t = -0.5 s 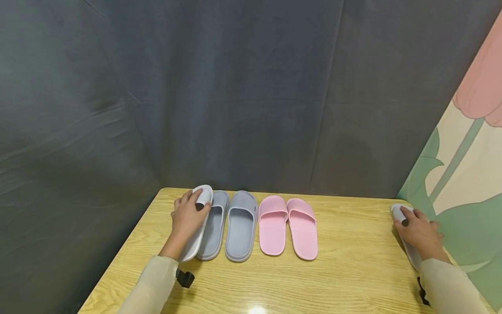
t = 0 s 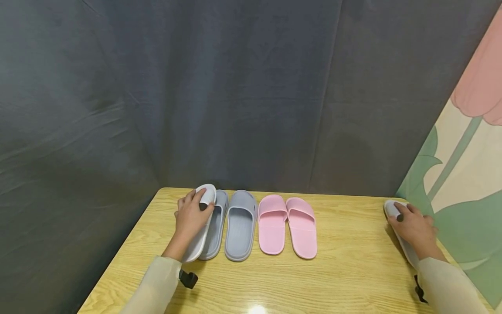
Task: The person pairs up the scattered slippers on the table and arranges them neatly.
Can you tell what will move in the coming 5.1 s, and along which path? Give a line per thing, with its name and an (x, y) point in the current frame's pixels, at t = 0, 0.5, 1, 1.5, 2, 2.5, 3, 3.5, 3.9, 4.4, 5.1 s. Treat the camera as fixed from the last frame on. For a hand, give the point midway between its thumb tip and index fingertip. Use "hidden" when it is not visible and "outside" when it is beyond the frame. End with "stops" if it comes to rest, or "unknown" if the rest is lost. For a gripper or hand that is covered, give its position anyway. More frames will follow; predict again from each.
white slipper: (199, 222) (202, 223) (204, 223) (206, 224) (209, 224) (211, 226) (214, 227) (217, 228) (220, 228) (226, 228) (230, 228)
white slipper: (405, 235) (401, 234) (398, 236) (394, 233) (390, 234) (387, 234) (385, 233) (384, 235) stops
left hand: (214, 195) (217, 196) (220, 197) (221, 197) (224, 197) (227, 198) (230, 199) (234, 200) (237, 200) (243, 199) (248, 200)
right hand: (401, 209) (397, 209) (394, 210) (388, 208) (384, 208) (381, 208) (379, 208) (377, 209) (375, 209) stops

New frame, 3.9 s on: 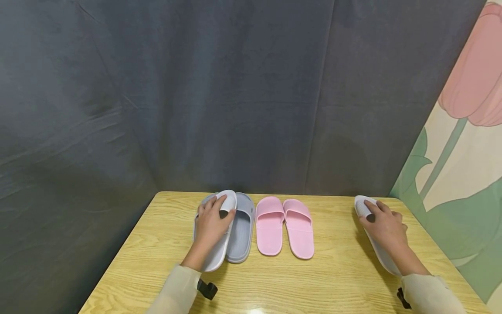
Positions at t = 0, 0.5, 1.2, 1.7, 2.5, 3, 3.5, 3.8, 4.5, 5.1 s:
white slipper: (219, 229) (224, 229) (229, 229) (234, 229) (241, 229) (247, 228) (252, 228) (255, 229) (263, 229) (269, 231)
white slipper: (376, 234) (375, 234) (375, 235) (371, 234) (367, 235) (364, 234) (363, 234) stops
left hand: (235, 202) (241, 201) (246, 201) (250, 202) (258, 202) (265, 201) (269, 201) (271, 201) (279, 202) (286, 203)
right hand: (369, 208) (368, 209) (367, 209) (363, 209) (358, 209) (356, 208) (355, 209) stops

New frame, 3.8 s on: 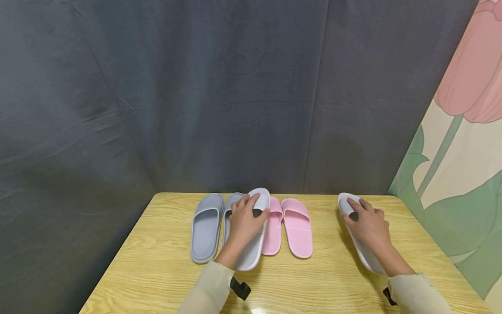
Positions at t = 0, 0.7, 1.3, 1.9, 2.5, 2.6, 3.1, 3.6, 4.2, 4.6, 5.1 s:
white slipper: (253, 229) (261, 229) (267, 231) (273, 230) (283, 231) (284, 231) (293, 233) (300, 233) (307, 235) (312, 235) (318, 235)
left hand: (269, 201) (277, 202) (283, 203) (290, 203) (301, 205) (302, 205) (310, 206) (318, 207) (326, 209) (331, 208) (336, 208)

